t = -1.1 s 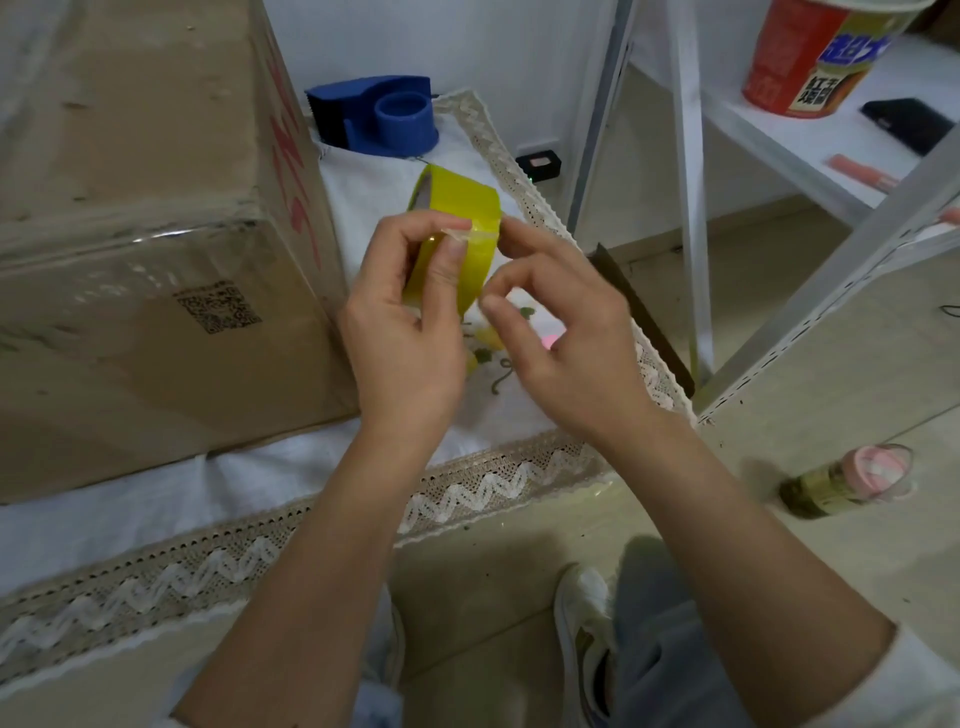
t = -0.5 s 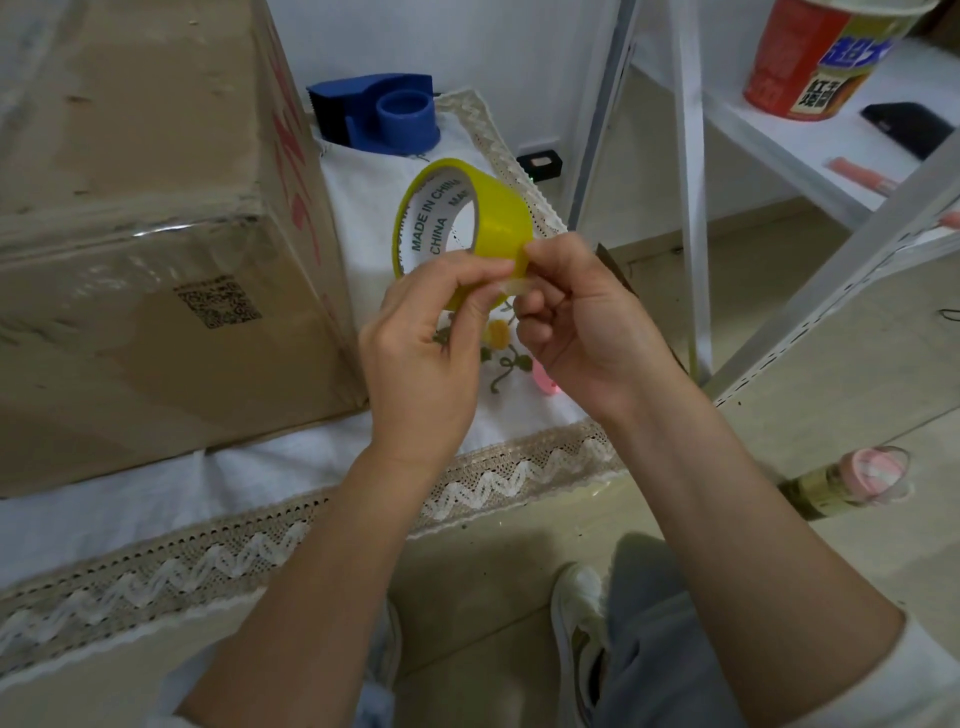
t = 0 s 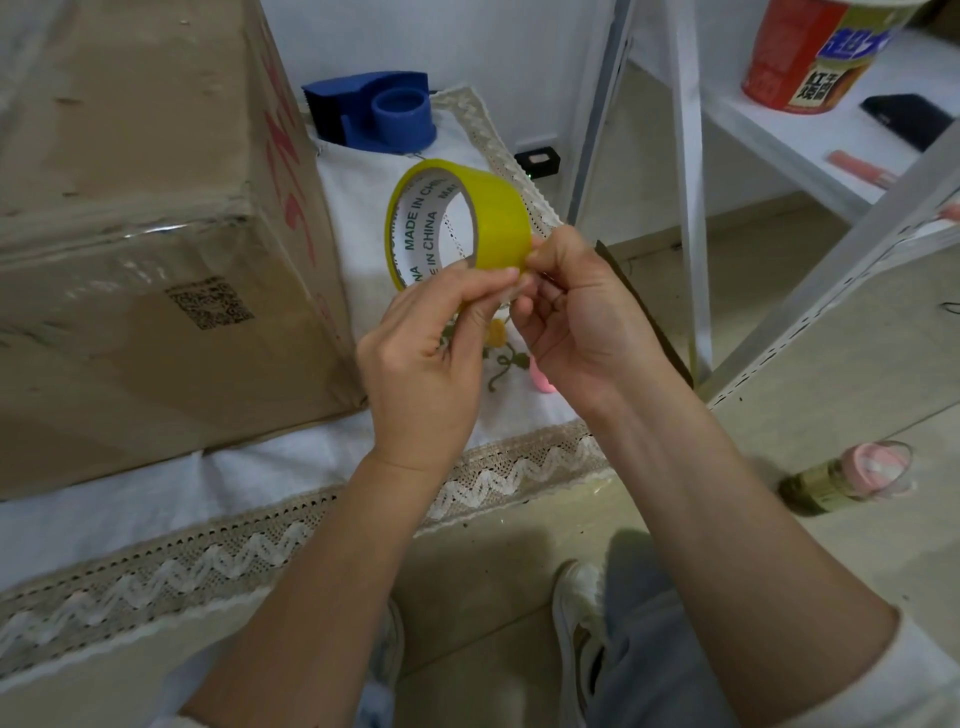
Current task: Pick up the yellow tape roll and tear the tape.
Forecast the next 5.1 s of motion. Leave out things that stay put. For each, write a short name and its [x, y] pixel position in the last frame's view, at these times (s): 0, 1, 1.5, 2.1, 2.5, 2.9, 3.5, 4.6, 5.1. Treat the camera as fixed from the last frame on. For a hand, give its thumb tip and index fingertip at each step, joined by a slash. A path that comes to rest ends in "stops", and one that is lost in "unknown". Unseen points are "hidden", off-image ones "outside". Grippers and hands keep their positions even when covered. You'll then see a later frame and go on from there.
yellow tape roll: [458, 228] [451, 256] [465, 276] [474, 295] [498, 294] [489, 311] [488, 315] [476, 333] [495, 324]
left hand: [491, 282]/[499, 270] [468, 267]/[478, 253] [472, 262]/[472, 252] [459, 265]/[480, 257] [515, 299]/[468, 232] [498, 271]/[485, 233] [491, 252]/[488, 243] [456, 235]/[475, 266] [493, 271]/[497, 260]
right hand: [516, 256]/[526, 254] [506, 259]/[506, 239] [516, 264]/[509, 266] [491, 272]/[491, 246] [526, 237]/[523, 238] [525, 244]/[522, 237] [524, 225]/[518, 201] [481, 284]/[485, 227] [505, 263]/[512, 228]

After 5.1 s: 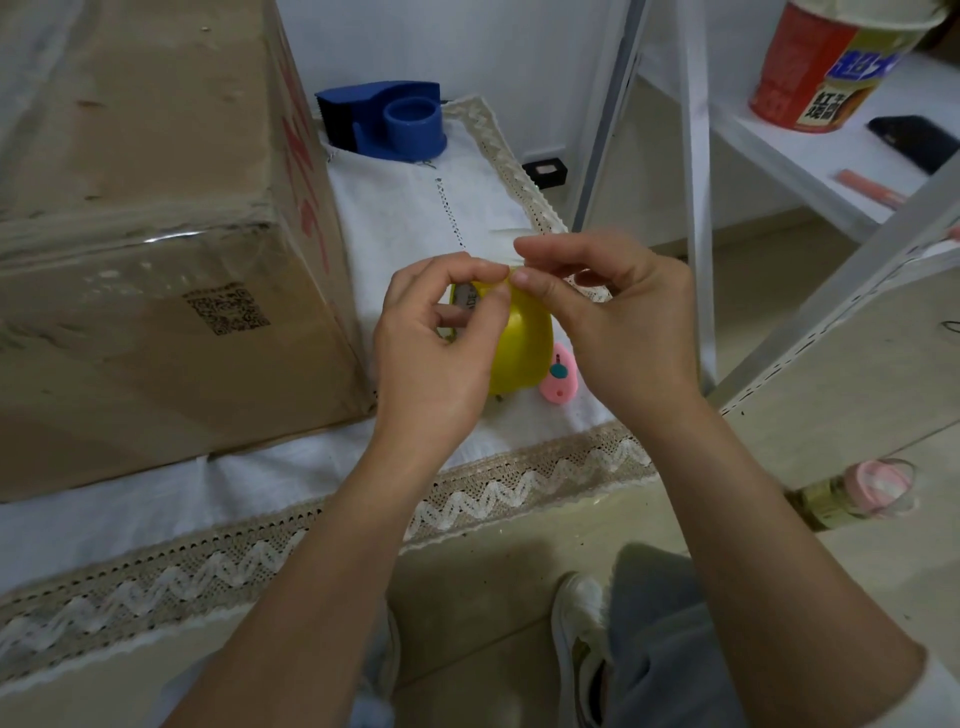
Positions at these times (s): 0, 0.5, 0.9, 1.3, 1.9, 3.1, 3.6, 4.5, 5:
yellow tape roll: [507, 335] [525, 324] [521, 321] [517, 322] [518, 323] [474, 223] [395, 209] [398, 216] [398, 216]
small pink box cutter: [559, 374] [559, 374] [559, 374] [559, 374] [559, 374] [559, 374] [559, 374] [547, 319] [474, 220]
left hand: [506, 281]/[511, 271] [510, 286]/[509, 261] [509, 284]/[470, 236] [508, 289]/[499, 236] [499, 277]/[514, 258] [468, 292]/[435, 271] [486, 349]/[460, 308] [505, 364]/[476, 299] [494, 338]/[463, 277]
right hand: [519, 274]/[526, 240] [532, 253]/[533, 253] [535, 250]/[541, 250] [534, 245]/[540, 245] [537, 252]/[533, 247] [475, 232]/[476, 241] [395, 227]/[392, 207] [512, 326]/[534, 291] [458, 226]/[476, 202]

